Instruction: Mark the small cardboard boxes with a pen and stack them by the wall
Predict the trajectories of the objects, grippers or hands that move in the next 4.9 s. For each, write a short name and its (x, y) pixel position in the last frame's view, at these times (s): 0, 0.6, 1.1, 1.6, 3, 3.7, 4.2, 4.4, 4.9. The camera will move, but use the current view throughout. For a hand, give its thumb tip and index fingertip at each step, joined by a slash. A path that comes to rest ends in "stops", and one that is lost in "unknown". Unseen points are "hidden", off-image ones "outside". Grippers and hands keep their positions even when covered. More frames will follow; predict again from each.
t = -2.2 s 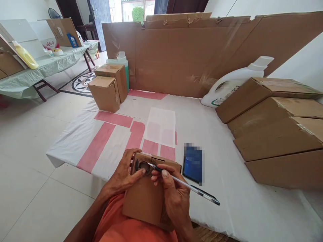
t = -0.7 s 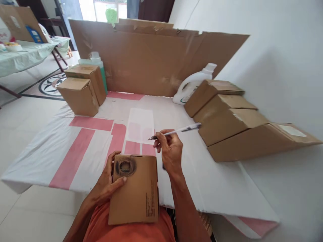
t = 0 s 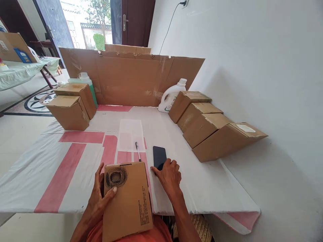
small cardboard box with white label: (127, 200) (128, 190) (148, 180) (146, 180) (121, 186) (131, 182) (130, 186) (132, 192) (121, 196)
black smartphone: (160, 158) (170, 167) (132, 188) (131, 189) (142, 177) (163, 165) (164, 162) stops
left hand: (116, 182)/(105, 164) (117, 185)/(115, 174) (126, 191)/(123, 175) (122, 191)/(121, 177) (125, 185)/(121, 174) (117, 180)/(110, 169) (110, 183)/(107, 169) (106, 192)/(100, 176) (104, 198)/(96, 178)
right hand: (153, 165)/(161, 161) (166, 169)/(165, 166) (147, 182)/(123, 196) (143, 183)/(123, 193) (154, 169)/(133, 173) (166, 160)/(166, 167) (165, 168)/(157, 164) (175, 179)/(154, 173) (136, 206)/(139, 179)

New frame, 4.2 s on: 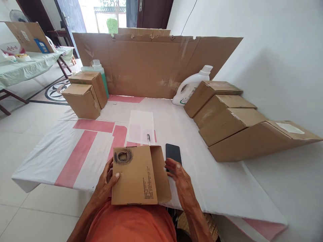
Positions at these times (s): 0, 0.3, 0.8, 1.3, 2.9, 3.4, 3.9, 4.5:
small cardboard box with white label: (137, 175) (139, 182) (126, 185) (192, 162) (297, 172) hidden hidden hidden
small taped cardboard box: (82, 101) (82, 101) (82, 101) (82, 101) (82, 101) (82, 101) (103, 111) (133, 125)
left hand: (119, 171)/(115, 157) (114, 178)/(108, 163) (112, 183)/(105, 164) (163, 166)/(157, 141) (253, 181)/(250, 168) (139, 124)/(133, 117) unknown
right hand: (176, 163)/(166, 158) (187, 175)/(163, 167) (143, 195)/(148, 170) (189, 176)/(198, 158) unknown

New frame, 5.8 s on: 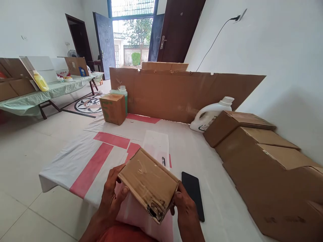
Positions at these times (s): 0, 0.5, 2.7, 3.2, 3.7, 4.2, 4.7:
pen: (164, 162) (164, 162) (164, 162) (165, 166) (220, 209) (226, 216) (256, 216)
small taped cardboard box: (148, 184) (145, 201) (145, 206) (149, 207) (151, 217) (167, 225) (168, 225)
left hand: (126, 183)/(128, 165) (136, 163)/(147, 162) (151, 206)/(155, 192) (147, 192)/(150, 180) (165, 212)/(154, 174) (187, 232)/(170, 191) outside/(173, 193)
right hand: (176, 185)/(165, 183) (179, 189)/(172, 190) (166, 212)/(160, 217) (170, 171)/(171, 181) (179, 190)/(175, 187) (181, 198)/(177, 196) (212, 197)/(208, 207)

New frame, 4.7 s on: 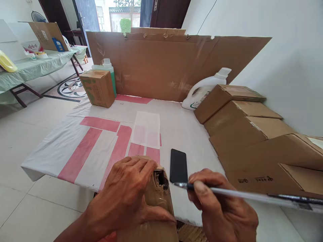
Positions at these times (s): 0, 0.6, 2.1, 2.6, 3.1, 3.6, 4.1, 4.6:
pen: (247, 196) (160, 152) stops
black smartphone: (179, 167) (179, 167) hidden hidden hidden (171, 158) stops
small taped cardboard box: (154, 202) (152, 201) (140, 193) (139, 207) (132, 197) (128, 175) (141, 171) (132, 160)
left hand: (184, 226)/(159, 174) (175, 221)/(157, 170) (151, 199)/(150, 198) (153, 197)/(157, 188) (144, 183)/(142, 159) (132, 147)/(131, 136) (117, 165)/(125, 155) (106, 174)/(107, 156)
right hand: (199, 175)/(193, 184) (162, 164)/(164, 165) unknown

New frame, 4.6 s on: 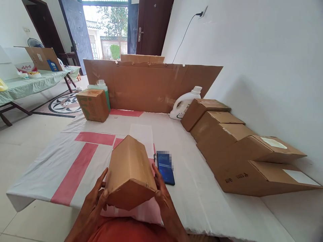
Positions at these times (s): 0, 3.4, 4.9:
small taped cardboard box: (130, 172) (253, 198) (253, 198)
cardboard box with green coconut print: (93, 105) (126, 162) (135, 151)
left hand: (106, 187)/(105, 170) (104, 214)/(107, 188) (119, 181)/(111, 160)
right hand: (155, 188)/(152, 165) (148, 197)/(151, 180) (156, 161)/(151, 154)

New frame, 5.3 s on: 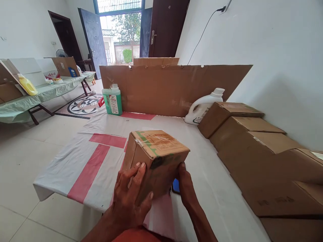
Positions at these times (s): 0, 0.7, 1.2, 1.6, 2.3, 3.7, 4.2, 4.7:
pen: (169, 187) (169, 187) (169, 187) hidden hidden (197, 145) (173, 154) (161, 159)
black smartphone: (176, 186) (176, 186) (176, 186) (176, 186) (176, 186) (176, 186) (176, 186) (186, 174)
cardboard box with green coconut print: (154, 165) (156, 201) (142, 201) (143, 200) (156, 211) (150, 211) (152, 208) (152, 208)
left hand: (148, 191)/(143, 165) (135, 201)/(135, 175) (133, 164)/(137, 158) (126, 166)/(130, 164) (142, 189)/(142, 166) (137, 193)/(137, 164) (137, 185)/(134, 162) (138, 186)/(134, 162)
right hand: (181, 163)/(165, 163) (162, 162)/(165, 159) (134, 163)/(138, 166) (169, 159)/(165, 156) unknown

